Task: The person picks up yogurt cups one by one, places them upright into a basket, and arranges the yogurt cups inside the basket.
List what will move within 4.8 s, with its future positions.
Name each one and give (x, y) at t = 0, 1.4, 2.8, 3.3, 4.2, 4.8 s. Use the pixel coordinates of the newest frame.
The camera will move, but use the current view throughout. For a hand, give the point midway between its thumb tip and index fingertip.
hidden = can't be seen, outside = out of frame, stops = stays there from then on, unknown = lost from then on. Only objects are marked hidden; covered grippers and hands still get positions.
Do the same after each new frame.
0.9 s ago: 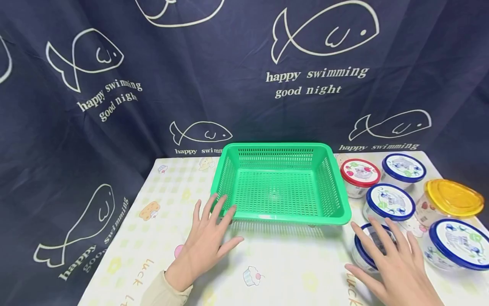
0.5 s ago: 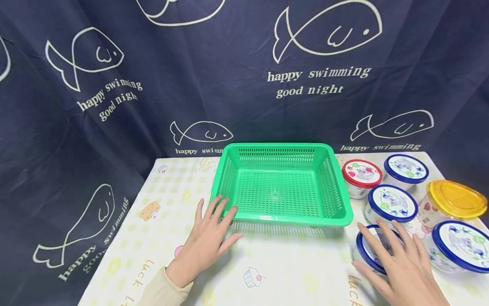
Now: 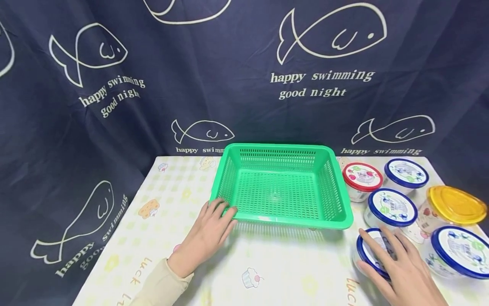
clear yogurt cup with blue-rimmed lid: (376, 253) (375, 252) (399, 229) (403, 219) (388, 197) (374, 185)
left hand: (241, 218) (243, 229) stops
right hand: (361, 247) (363, 249) (387, 222) (390, 210) (379, 190) (365, 178)

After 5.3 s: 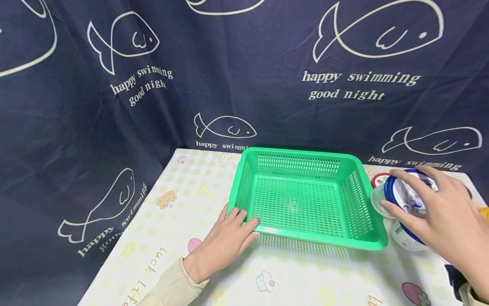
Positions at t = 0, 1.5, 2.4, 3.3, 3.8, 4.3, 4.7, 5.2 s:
clear yogurt cup with blue-rimmed lid: (403, 195) (356, 178) (345, 173) (337, 175) (335, 174) (335, 174) (333, 175) (330, 179)
right hand: (393, 188) (349, 174) (338, 171) (331, 172) (329, 172) (329, 172) (327, 173) (323, 176)

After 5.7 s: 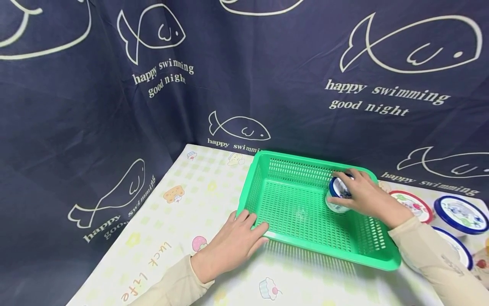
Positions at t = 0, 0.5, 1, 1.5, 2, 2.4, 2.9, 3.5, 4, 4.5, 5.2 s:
right hand: (335, 187) (345, 194) (358, 200) (378, 198) (397, 205) (411, 210) (422, 217) (436, 225) (432, 231) (430, 240) (427, 244)

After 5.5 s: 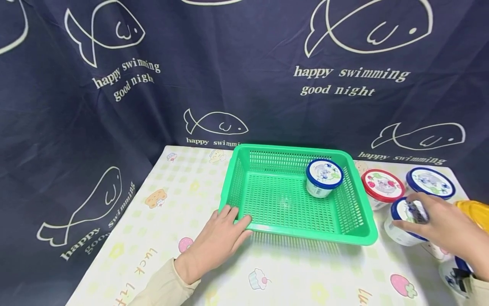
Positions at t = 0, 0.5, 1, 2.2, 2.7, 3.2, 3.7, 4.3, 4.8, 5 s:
clear yogurt cup with blue-rimmed lid: (410, 221) (415, 209) (423, 195) (426, 190) (403, 192) (384, 194) (360, 192) (348, 192) (340, 198) (339, 201)
right hand: (406, 213) (413, 204) (421, 188) (425, 185) (402, 189) (381, 196) (358, 195) (342, 197) (336, 202) (334, 203)

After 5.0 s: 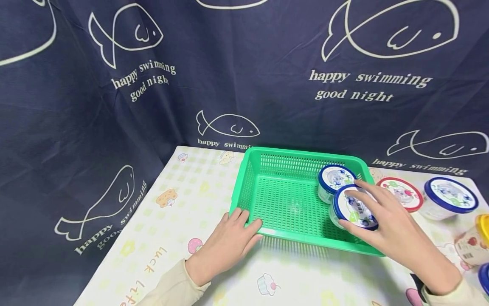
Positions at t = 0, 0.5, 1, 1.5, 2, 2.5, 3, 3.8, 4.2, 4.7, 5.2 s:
clear yogurt cup with blue-rimmed lid: (355, 209) (351, 214) (349, 215) (348, 217) (347, 217) (345, 219) (345, 220) stops
right hand: (348, 211) (343, 216) (341, 217) (340, 218) (339, 218) (338, 219) (337, 219) (338, 219) (341, 217) (359, 211) (378, 202)

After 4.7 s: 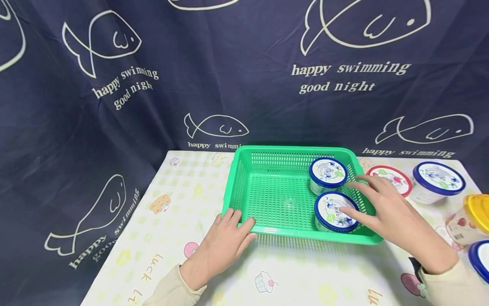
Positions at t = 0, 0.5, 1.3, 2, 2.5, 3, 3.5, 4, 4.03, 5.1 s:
right hand: (349, 201) (367, 191) (392, 178) (388, 179) (385, 179) (381, 180) (382, 182) (384, 184) (384, 184) (391, 179)

